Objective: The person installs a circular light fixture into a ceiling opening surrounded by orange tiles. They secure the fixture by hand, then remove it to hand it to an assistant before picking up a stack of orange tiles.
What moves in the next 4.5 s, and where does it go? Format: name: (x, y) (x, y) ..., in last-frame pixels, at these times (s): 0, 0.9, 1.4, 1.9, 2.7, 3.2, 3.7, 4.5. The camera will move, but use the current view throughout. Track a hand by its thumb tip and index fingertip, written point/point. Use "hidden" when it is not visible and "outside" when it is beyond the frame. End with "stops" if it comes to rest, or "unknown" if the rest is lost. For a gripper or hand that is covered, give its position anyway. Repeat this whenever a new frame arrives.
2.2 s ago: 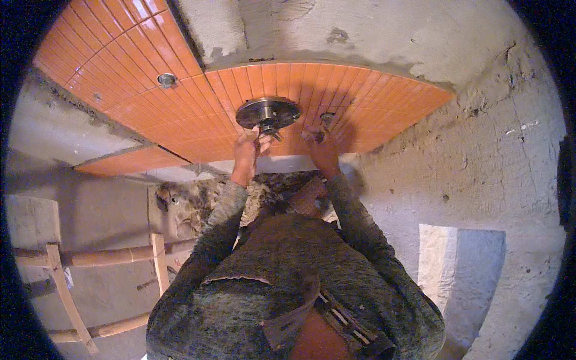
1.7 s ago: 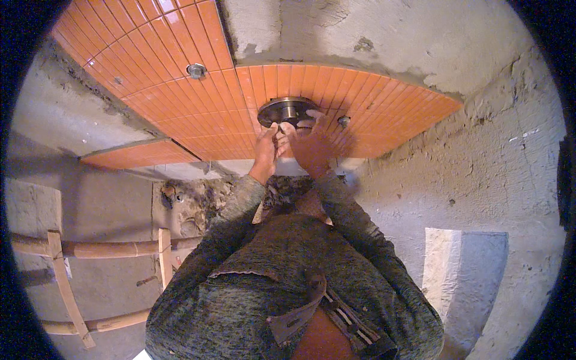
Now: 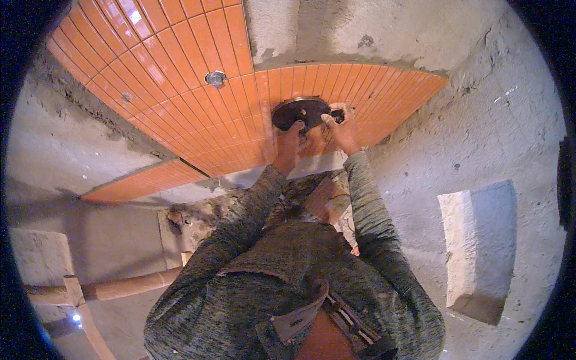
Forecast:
round metal cover plate: (301, 113) (318, 171) (372, 253) (392, 322) outside outside outside outside
small dark metal fitting: (337, 115) (360, 185) (384, 287) (382, 355) outside outside outside hidden
left hand: (302, 124)/(297, 117) (311, 179)/(312, 169) (367, 250)/(373, 243) (387, 313)/(394, 309) outside outside outside outside
right hand: (324, 115)/(330, 109) (345, 186)/(348, 183) (376, 280)/(382, 278) (382, 347)/(386, 347) outside outside outside outside

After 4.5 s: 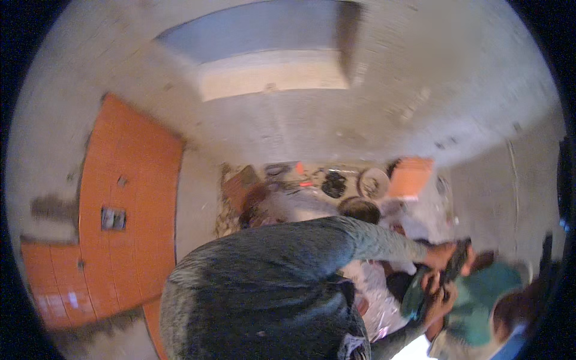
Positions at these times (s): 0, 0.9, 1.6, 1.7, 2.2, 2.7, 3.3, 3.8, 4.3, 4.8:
orange tile with cutouts: (114, 200) (114, 200) (114, 200) (112, 208) (111, 210) (122, 210) (170, 214) (234, 221) (244, 221) (246, 212)
left hand: (461, 274)/(467, 263) (134, 171)/(121, 174) (91, 212)/(82, 213) (91, 213)/(82, 213) (93, 212)/(86, 212) (106, 217)/(100, 217) (179, 224)/(175, 223) (221, 214)/(228, 209) (245, 220)/(252, 218) (248, 200)/(253, 199)
right hand: (437, 273)/(441, 271) (399, 207)/(406, 205) (392, 171)/(400, 166) (384, 160)/(392, 154) (122, 164)/(114, 155) (111, 193)/(105, 191) (162, 192)/(157, 188) (226, 222)/(222, 222) (261, 233)/(254, 230) (339, 208)/(345, 206)

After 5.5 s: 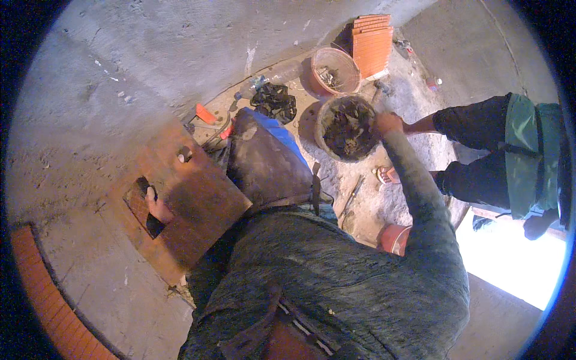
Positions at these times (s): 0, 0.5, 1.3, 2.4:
orange tile with cutouts: (180, 200) (189, 196) (212, 171) (255, 140)
wooden-handled trowel: (367, 131) (341, 135) (344, 122) (360, 117)
left hand: (158, 186)/(166, 178) (167, 175)/(182, 167) (193, 149)/(209, 143) (261, 112)/(277, 114)
right hand: (374, 126)/(381, 124) (345, 139)/(347, 140) (354, 123)/(354, 122) (373, 142)/(377, 125)

